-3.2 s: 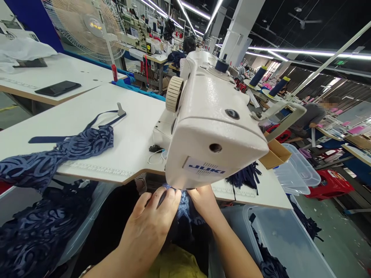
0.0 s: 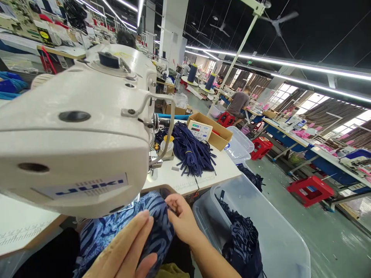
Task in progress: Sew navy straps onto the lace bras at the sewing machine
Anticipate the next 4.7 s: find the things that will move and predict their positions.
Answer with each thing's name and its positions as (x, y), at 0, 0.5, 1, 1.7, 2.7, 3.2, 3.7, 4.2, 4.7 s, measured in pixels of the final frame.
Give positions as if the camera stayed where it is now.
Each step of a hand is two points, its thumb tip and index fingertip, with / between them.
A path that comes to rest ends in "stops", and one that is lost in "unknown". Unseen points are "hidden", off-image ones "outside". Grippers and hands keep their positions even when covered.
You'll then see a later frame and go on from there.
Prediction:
navy lace bra: (136, 228) hidden hidden (104, 250) (117, 267) (114, 265) (115, 265) (121, 268) (124, 262)
navy strap: hidden (199, 164) (188, 169) (149, 202) (147, 198) (148, 197) (147, 199) hidden hidden
right hand: (161, 215)/(162, 207) (197, 167)/(196, 166) (187, 176)/(187, 180) (135, 208)/(142, 204) (136, 207)/(139, 201) (137, 207)/(138, 201) (136, 209)/(138, 201) (132, 190)/(127, 191) (128, 192)/(120, 181)

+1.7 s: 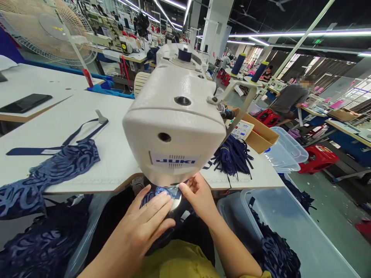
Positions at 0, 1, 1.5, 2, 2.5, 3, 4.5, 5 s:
navy lace bra: (159, 208) (167, 225) (166, 223) (165, 223) (171, 227) (173, 224) stops
right hand: (180, 185)/(185, 183) (180, 185)/(182, 180) (181, 185)/(182, 180) (180, 186)/(181, 180) (178, 170)/(175, 169) (176, 170)/(170, 160) (174, 175)/(170, 164) (174, 173)/(171, 160)

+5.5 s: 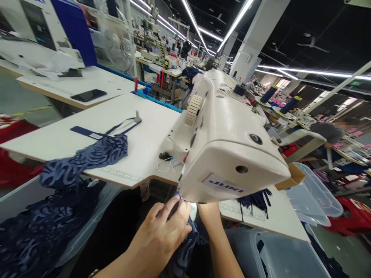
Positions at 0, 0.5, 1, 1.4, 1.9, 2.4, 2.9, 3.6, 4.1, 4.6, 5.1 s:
navy lace bra: (188, 243) (184, 244) (189, 270) (199, 252) (177, 270) (190, 234) (191, 231) (195, 229) (196, 226) (193, 226) (171, 203)
left hand: (192, 222)/(195, 205) (188, 229)/(193, 210) (192, 255)/(201, 229) (178, 262)/(185, 269) (186, 270)/(197, 237) (182, 230)/(198, 216) (183, 223)/(196, 209) (186, 224)/(194, 210) (191, 227)/(196, 210) (191, 250)/(191, 219) (148, 207)/(163, 190)
right hand: (196, 190)/(193, 181) (193, 226)/(193, 237) (197, 246)/(194, 255) (215, 229)/(207, 237) (179, 265)/(178, 260) (197, 203)/(198, 204) (199, 200)/(201, 203) (206, 207)/(205, 212) (228, 215)/(222, 214) (229, 214)/(223, 217) (203, 204)/(200, 201)

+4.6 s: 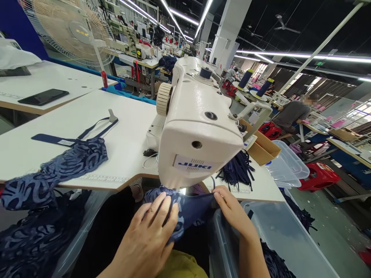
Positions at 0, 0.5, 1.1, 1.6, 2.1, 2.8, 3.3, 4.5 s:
navy lace bra: (183, 212) (157, 196) (174, 199) (172, 197) (171, 196) (171, 197) (170, 197) (173, 196)
left hand: (180, 232)/(179, 207) (133, 205)/(147, 186) (161, 216)/(178, 203) (159, 214)/(178, 201) stops
right hand: (215, 194)/(211, 198) (189, 191)/(187, 189) (190, 192)/(185, 188) (186, 189)/(175, 183) (186, 188)/(178, 193) (188, 188)/(182, 195) (187, 188)/(184, 197) (190, 188)/(187, 188)

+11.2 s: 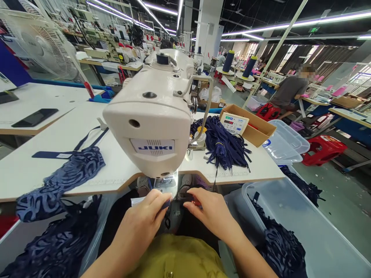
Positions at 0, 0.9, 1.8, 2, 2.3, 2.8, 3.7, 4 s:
navy lace bra: (165, 205) (153, 190) (156, 185) (156, 184) (157, 183) (162, 225) (153, 191) (153, 191)
orange thread snips: (190, 201) (209, 165) (209, 167) (214, 171) stops
left hand: (168, 205)/(171, 197) (158, 186)/(161, 182) (158, 181)/(156, 185) (159, 181)/(156, 185) (160, 181)/(156, 185) (153, 218)/(169, 211) (157, 192)/(158, 193) (158, 191)/(158, 193)
right hand: (186, 205)/(187, 196) (206, 167)/(208, 165) (207, 167)/(209, 163) (196, 168)/(194, 165) (169, 175)/(166, 175) (175, 221)/(170, 229) (170, 181)/(169, 183) (169, 181)/(169, 185)

